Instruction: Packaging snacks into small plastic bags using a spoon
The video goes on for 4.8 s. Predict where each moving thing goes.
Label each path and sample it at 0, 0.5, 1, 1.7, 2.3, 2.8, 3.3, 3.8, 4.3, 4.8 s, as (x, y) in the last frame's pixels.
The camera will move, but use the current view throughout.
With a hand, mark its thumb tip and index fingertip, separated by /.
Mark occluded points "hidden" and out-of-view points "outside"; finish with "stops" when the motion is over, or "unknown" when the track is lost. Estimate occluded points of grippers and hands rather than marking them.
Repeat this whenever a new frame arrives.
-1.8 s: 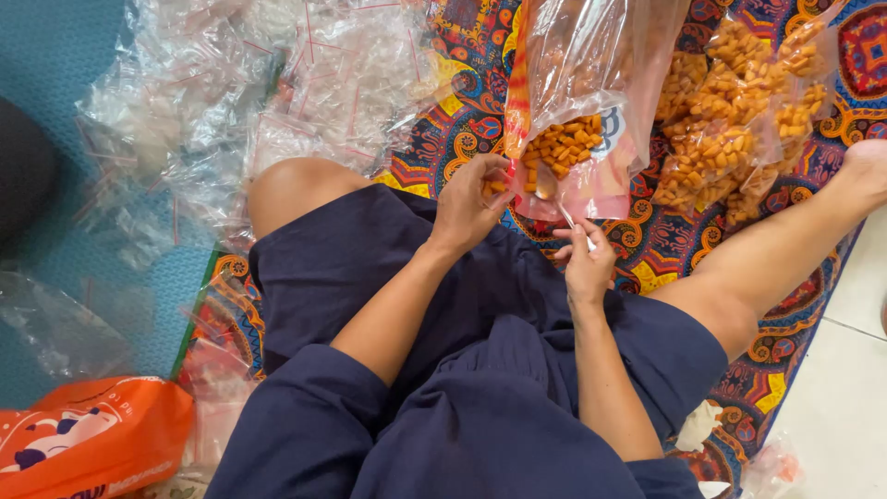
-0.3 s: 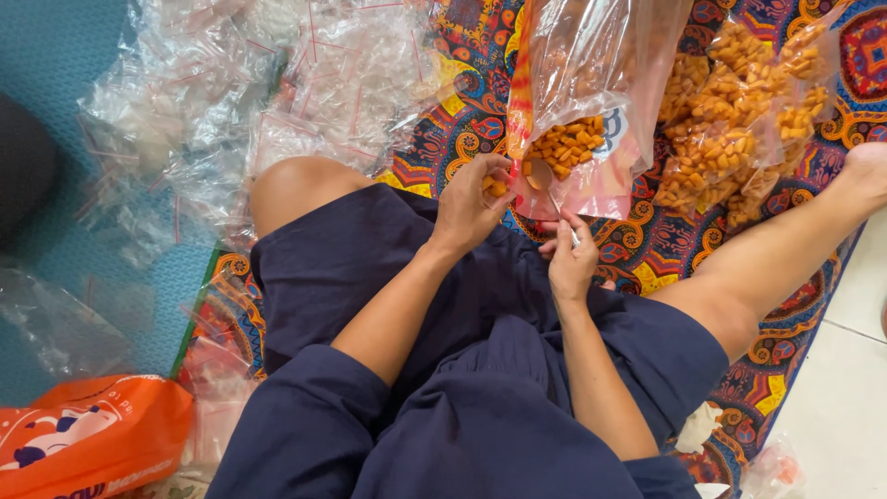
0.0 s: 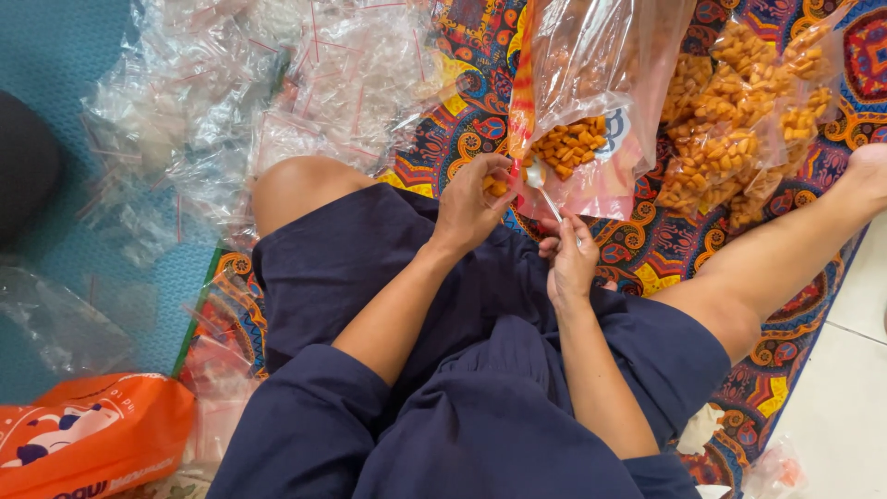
metal spoon: (552, 205) (580, 215) (553, 220) (535, 224) (533, 221) (546, 224) (532, 242) stops
small clear zip bag: (496, 184) (499, 187) (501, 186) (499, 193) (499, 196) (491, 213) (545, 279) (571, 273) (572, 291) (568, 263)
left hand: (514, 193)/(510, 163) (515, 200)/(512, 166) (513, 203)/(512, 165) (516, 204)/(516, 165) (516, 206)/(521, 169) (509, 203)/(512, 164) (578, 278)/(601, 236) (586, 260)/(584, 246) (588, 268)/(589, 255) (576, 252)/(573, 236)
right hand: (566, 220)/(562, 210) (606, 242)/(601, 228) (569, 258)/(561, 241) (548, 262)/(546, 242) (553, 260)/(547, 242) (539, 258)/(542, 234) (546, 279)/(549, 261) (576, 279)/(588, 251) (597, 276)/(601, 277) (603, 253)/(607, 248)

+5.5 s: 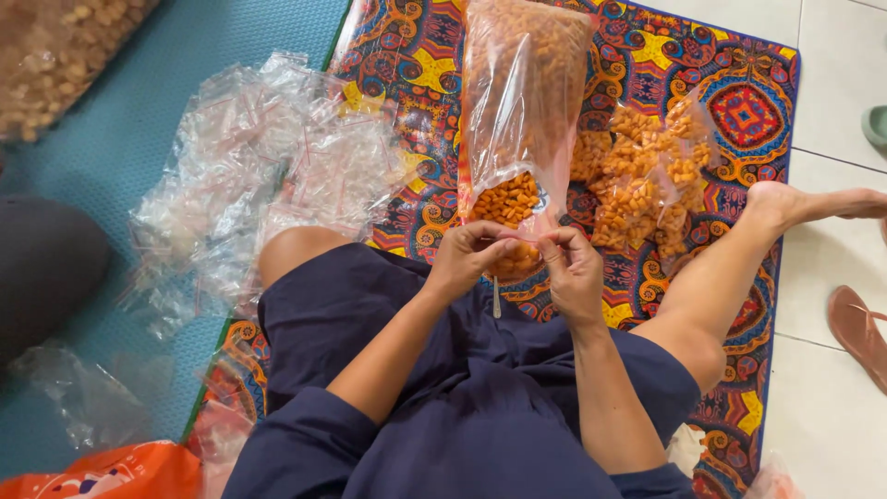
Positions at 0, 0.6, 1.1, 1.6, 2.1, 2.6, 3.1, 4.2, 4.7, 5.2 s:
metal spoon: (496, 294) (496, 294) (496, 294) (496, 294) (496, 294) (506, 259) (507, 257) (550, 194) (552, 200) (556, 216)
small clear zip bag: (517, 256) (474, 231) (467, 229) (447, 242) (448, 235) (425, 227) (396, 227) (389, 269) (465, 315) (450, 326)
left hand: (517, 243)/(514, 233) (479, 223)/(478, 212) (461, 221)/(459, 217) (451, 235)/(452, 226) (454, 221)/(458, 212) (412, 209)/(418, 201) (379, 209)/(382, 200) (374, 262)/(373, 252) (449, 306)/(447, 296) (432, 314)/(434, 308)
right hand: (541, 243)/(542, 242) (479, 220)/(483, 222) (477, 227)/(480, 223) (464, 249)/(466, 240) (482, 276)/(487, 279) (458, 291)/(465, 284) (499, 282)/(514, 273) (543, 223)/(548, 217) (551, 228)/(554, 224) (547, 248)/(545, 228)

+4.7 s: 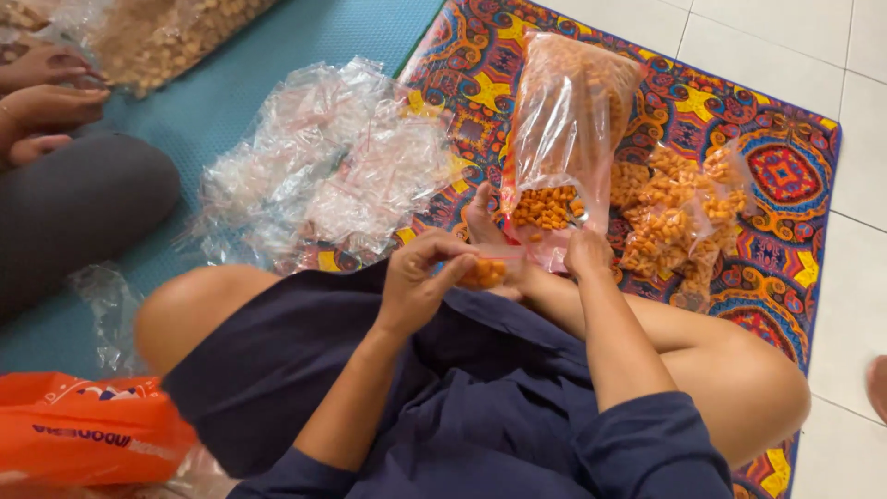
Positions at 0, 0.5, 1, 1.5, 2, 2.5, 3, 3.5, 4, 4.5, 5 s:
metal spoon: (578, 222) (581, 228) (582, 236) (580, 234) (578, 235) (577, 239) (563, 255) stops
large plastic bag of orange snacks: (567, 150) (567, 150) (567, 150) (567, 150) (567, 150) (567, 150) (567, 150) (567, 150) (567, 174) (581, 184) (610, 156)
small clear zip bag: (486, 269) (472, 269) (496, 264) (475, 257) (493, 238) (490, 212) (489, 217) (473, 177) (477, 172) (478, 173) (479, 182)
left hand: (473, 259)/(473, 249) (457, 258)/(459, 253) (484, 250)/(486, 244) (460, 245)/(462, 236) (480, 222)/(482, 216) (479, 193)/(480, 186) (481, 197)/(482, 192) (463, 148)/(466, 146) (467, 145)/(469, 153) (465, 144)/(470, 149) (469, 154)/(472, 159)
right hand: (574, 248)/(577, 246) (569, 256)/(568, 240) (575, 273)/(578, 247) (571, 274)/(574, 248) (571, 274)/(574, 252) (569, 283)/(571, 258) (557, 264)/(557, 249) (641, 175)/(634, 187) (630, 127)/(632, 147) (654, 155)/(646, 154) (699, 151)/(691, 160)

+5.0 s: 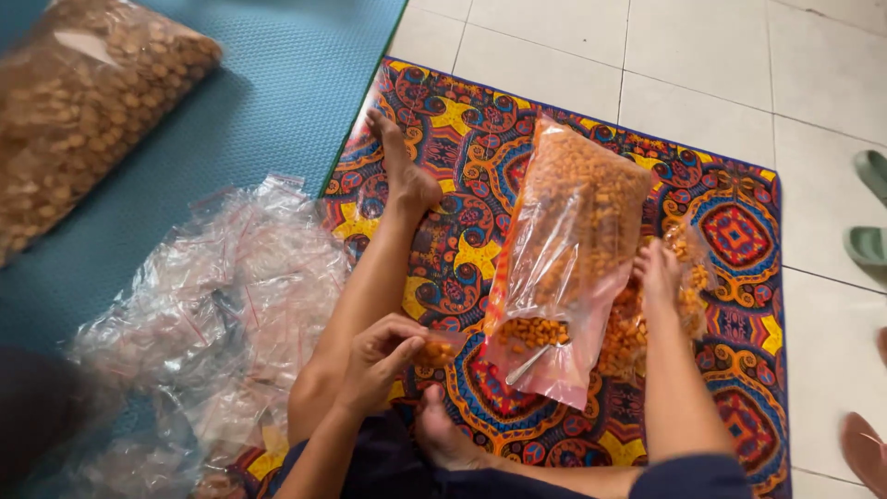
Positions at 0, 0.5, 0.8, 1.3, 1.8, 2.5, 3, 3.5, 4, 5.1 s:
large plastic bag of orange snacks: (568, 256) (573, 281) (583, 283) (606, 305) (635, 346) stops
small clear zip bag: (437, 351) (448, 362) (506, 446) (530, 463) (584, 475) (571, 489) (692, 420) (692, 389) stops
small clear zip bag: hidden hidden hidden hidden hidden hidden hidden hidden (253, 402) (570, 435)
left hand: (420, 340)/(425, 341) (432, 340)/(437, 334) (487, 416)/(492, 407) (512, 433)/(514, 426) (581, 472)/(581, 468) (568, 463)/(573, 461) (474, 385)/(484, 377) (285, 395)/(254, 369) (245, 396)/(243, 397) (584, 449)/(580, 427)
right hand: (656, 242)/(648, 245) (562, 365)/(603, 356) (605, 359)/(609, 345) (640, 382)/(642, 367) (563, 476)/(572, 446) (582, 474)/(575, 464) (717, 413)/(716, 415) (701, 392)/(723, 400) (662, 374)/(671, 364) (577, 442)/(582, 421)

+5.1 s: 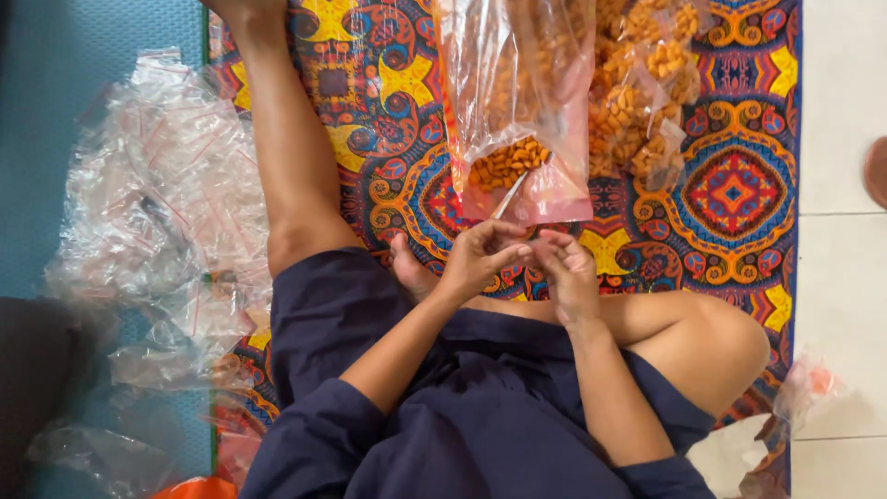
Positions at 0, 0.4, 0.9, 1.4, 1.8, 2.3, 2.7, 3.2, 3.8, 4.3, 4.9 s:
metal spoon: (510, 194) (510, 194) (510, 194) (510, 194) (510, 194) (510, 194) (510, 194) (510, 194) (516, 193) (541, 160) (538, 170)
large plastic bag of orange snacks: (517, 76) (517, 76) (517, 76) (517, 76) (517, 76) (517, 76) (517, 76) (517, 76) (517, 76) (495, 77) (491, 83)
small clear zip bag: (527, 247) (513, 243) (499, 247) (498, 255) (489, 252) (484, 253) (484, 255) (475, 265) (474, 250) stops
left hand: (538, 254)/(532, 235) (513, 241)/(514, 228) (502, 255)/(501, 242) (498, 259)/(501, 246) (493, 253)/(492, 244) (498, 261)/(493, 243) (499, 265)/(502, 237) (492, 271)/(499, 249) (490, 262)/(488, 234) stops
right hand: (538, 252)/(542, 232) (522, 244)/(529, 223) (505, 253)/(501, 241) (510, 250)/(509, 248) (497, 254)/(499, 242) (494, 260)/(489, 252) (490, 269)/(491, 267) (486, 280)/(467, 266) (491, 209)/(507, 188) (547, 164)/(559, 141) (547, 196)/(544, 157)

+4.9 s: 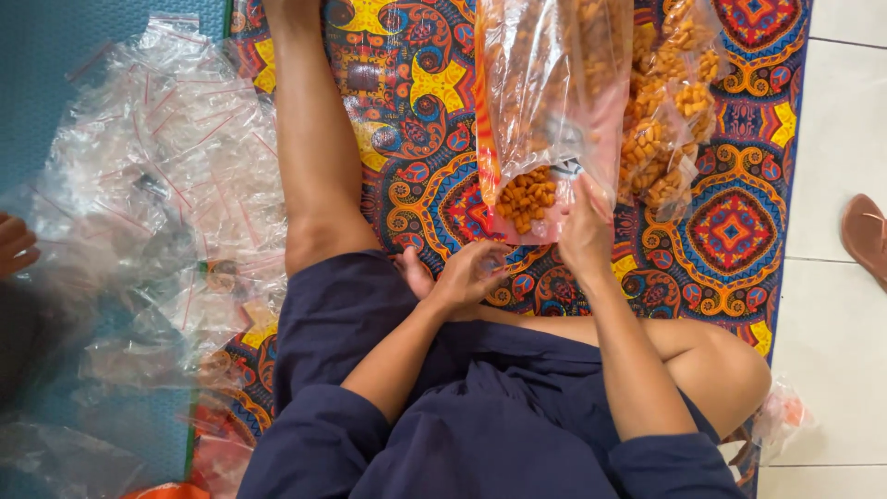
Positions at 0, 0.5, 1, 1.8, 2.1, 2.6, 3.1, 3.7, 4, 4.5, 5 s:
metal spoon: (571, 187) (566, 254) (549, 249) (555, 270) (525, 279) (531, 281) (539, 279) (522, 286) (586, 250) (539, 241) (572, 242)
large plastic bag of orange snacks: (552, 97) (552, 124) stops
small clear zip bag: (492, 265) (491, 259) (492, 257) (492, 257) (489, 260) (491, 267) (495, 258) (486, 260) (482, 249) (486, 257) (491, 255)
left hand: (508, 277)/(510, 250) (512, 269)/(505, 244) (508, 265)/(503, 240) (508, 264)/(502, 235) (507, 263)/(502, 234) (506, 273)/(512, 241) (506, 257)/(506, 227) (511, 248)/(501, 223) (504, 247)/(490, 223) (509, 260)/(497, 238) (512, 260)/(498, 226)
right hand: (575, 213)/(577, 175) (576, 271)/(572, 262) (567, 258)/(560, 250) (579, 283)/(569, 272) (540, 303)/(531, 287) (552, 297)/(537, 287) (571, 297)/(557, 285) (550, 305)/(537, 291) (596, 271)/(589, 259) (555, 252)/(550, 244) (599, 260)/(590, 248)

